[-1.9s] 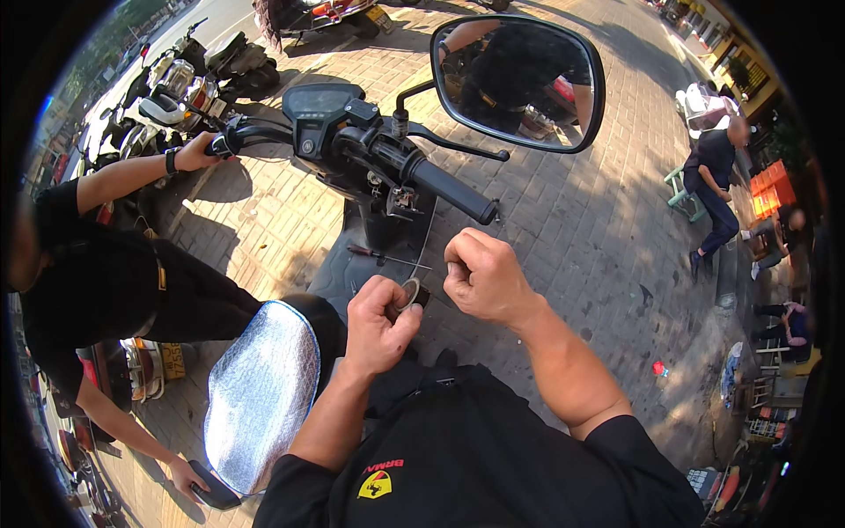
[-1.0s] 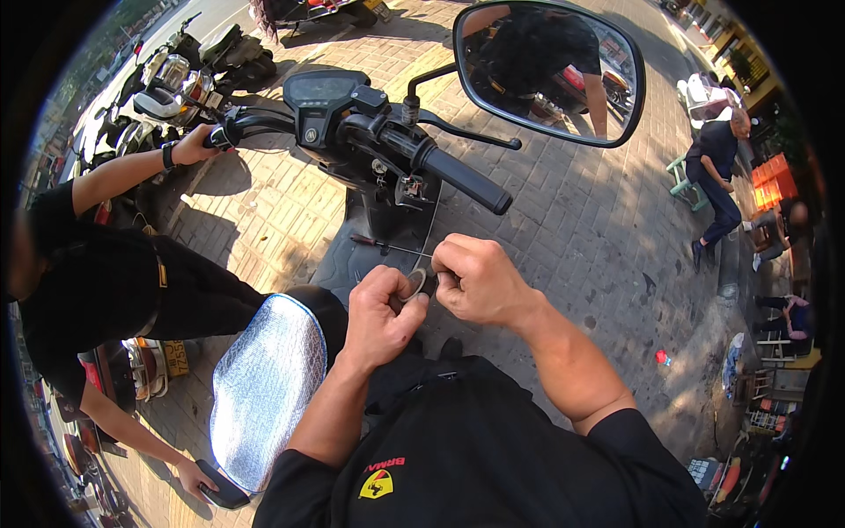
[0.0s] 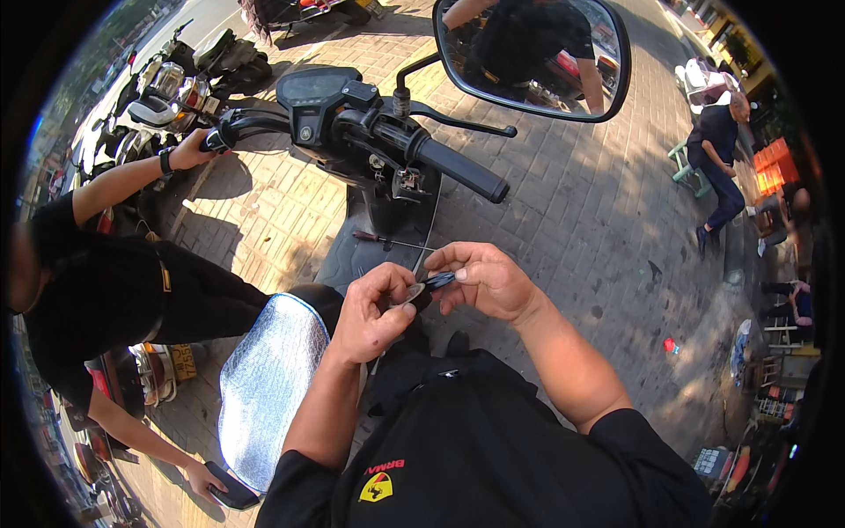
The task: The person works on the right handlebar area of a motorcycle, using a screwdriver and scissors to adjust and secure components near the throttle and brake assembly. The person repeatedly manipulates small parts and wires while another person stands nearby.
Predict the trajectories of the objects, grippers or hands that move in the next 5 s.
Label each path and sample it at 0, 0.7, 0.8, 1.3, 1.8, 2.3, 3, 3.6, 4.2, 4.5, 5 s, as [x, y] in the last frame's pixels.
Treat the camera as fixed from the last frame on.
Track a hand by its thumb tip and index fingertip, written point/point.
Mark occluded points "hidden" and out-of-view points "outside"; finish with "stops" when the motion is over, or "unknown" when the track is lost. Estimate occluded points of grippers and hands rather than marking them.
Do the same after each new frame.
black electrical tape roll: [416, 296] [412, 305] [411, 305] [394, 296] [376, 291] [363, 290] stops
short strip of black tape: hidden hidden hidden [428, 296] [470, 315] [420, 274] [428, 248] [446, 206] hidden hidden hidden
left hand: [408, 313]/[395, 305] [416, 315]/[410, 305] [421, 314]/[412, 307] [396, 304]/[388, 307] [388, 297]/[383, 295] [413, 274]/[413, 276] [425, 246]/[423, 250] [404, 221]/[404, 224] [402, 183]/[402, 172] [405, 182]/[407, 171] [407, 181]/[413, 173]
right hand: [449, 268]/[435, 267] [429, 299]/[431, 309] [429, 299]/[431, 308] [432, 284]/[435, 294] [466, 308]/[469, 313] [417, 263]/[421, 268] [432, 241]/[430, 243] [444, 208]/[448, 208] [425, 178]/[422, 171] stops

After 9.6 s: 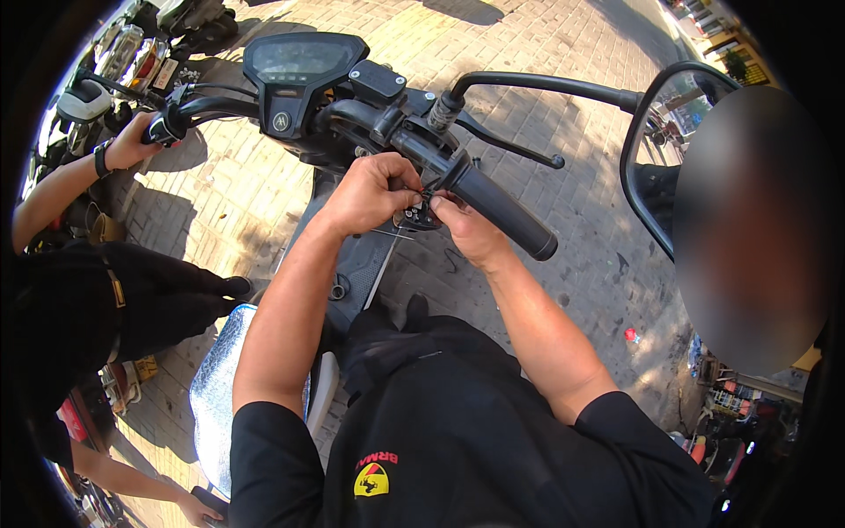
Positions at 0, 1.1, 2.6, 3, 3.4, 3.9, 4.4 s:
right hand: [431, 204]/[427, 196] [434, 195]/[433, 193] [429, 195]/[425, 187] [426, 192]/[422, 183] [419, 191]/[414, 184] [407, 190]/[400, 192] [411, 180]/[401, 179]

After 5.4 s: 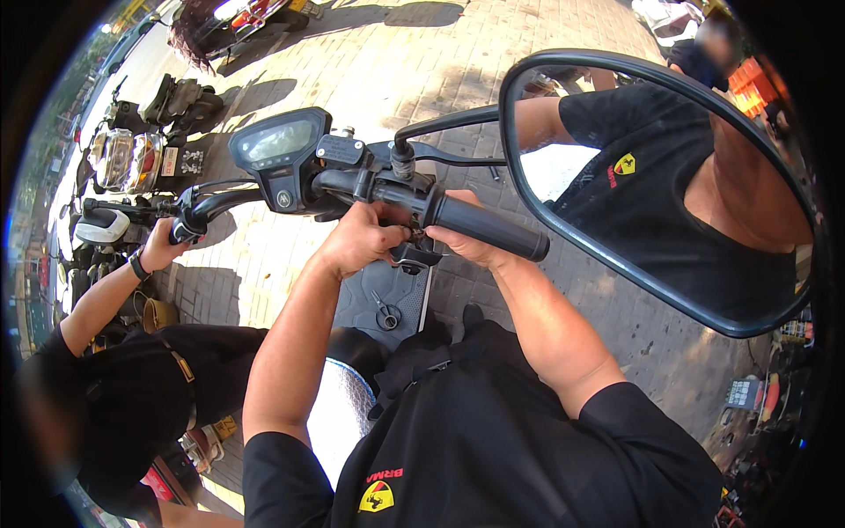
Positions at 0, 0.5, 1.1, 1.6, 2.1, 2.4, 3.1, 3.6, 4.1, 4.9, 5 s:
left hand: [409, 234]/[409, 226] [406, 225]/[410, 218] [401, 223]/[408, 210] [403, 225]/[410, 214] [406, 225]/[414, 212] stops

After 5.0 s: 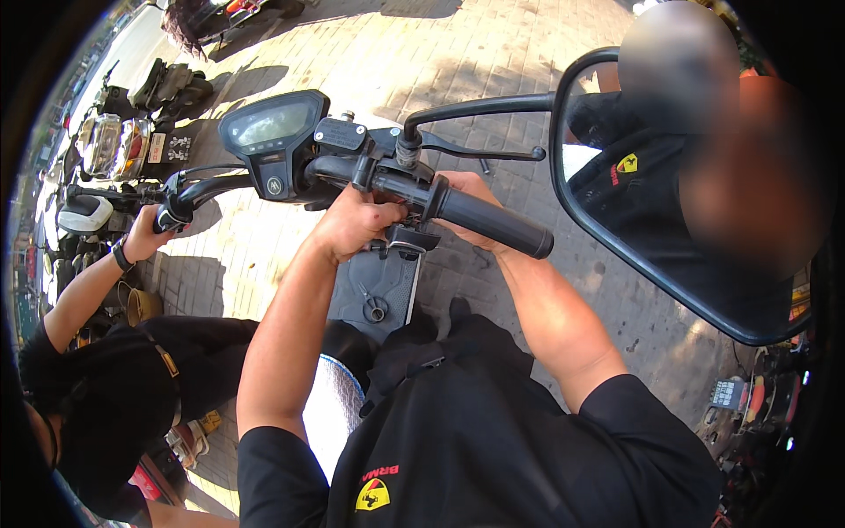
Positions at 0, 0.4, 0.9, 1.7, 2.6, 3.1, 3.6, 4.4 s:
right hand: [423, 210]/[426, 204] [424, 224]/[419, 207] [427, 221]/[420, 209] [415, 224]/[414, 214] [415, 224]/[410, 213] [427, 219]/[421, 205] [420, 217]/[419, 208] [426, 212]/[425, 202]

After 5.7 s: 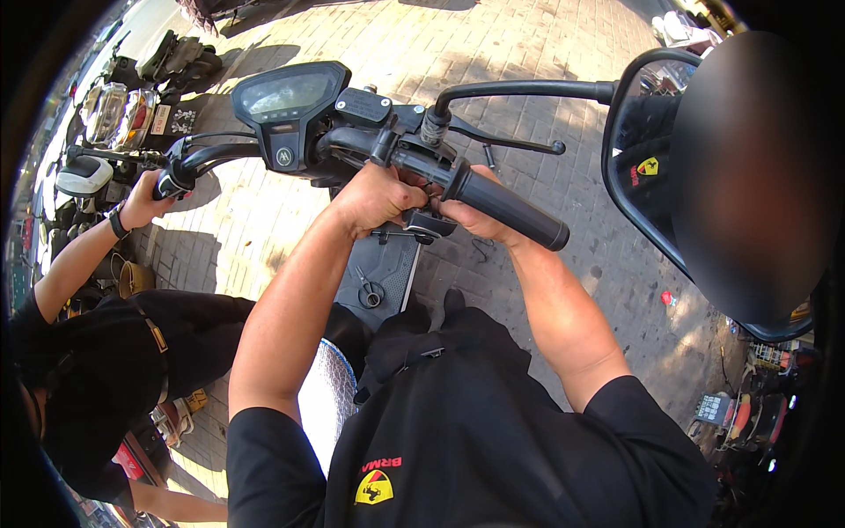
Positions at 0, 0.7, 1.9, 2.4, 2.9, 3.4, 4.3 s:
black switch housing with wires: [429, 226] [424, 229] [420, 226] [421, 227] [417, 228] [414, 237] [410, 239]
left hand: [426, 204]/[433, 193] [424, 202]/[423, 194] [420, 203]/[428, 191] [420, 204]/[428, 189] [415, 205]/[420, 194] [416, 211]/[414, 206] [412, 213]/[411, 209]
right hand: [436, 205]/[436, 198] [441, 204]/[438, 190] [432, 203]/[425, 197] [433, 204]/[436, 206] [430, 207]/[426, 196] [439, 212]/[432, 202] [432, 221]/[426, 210]

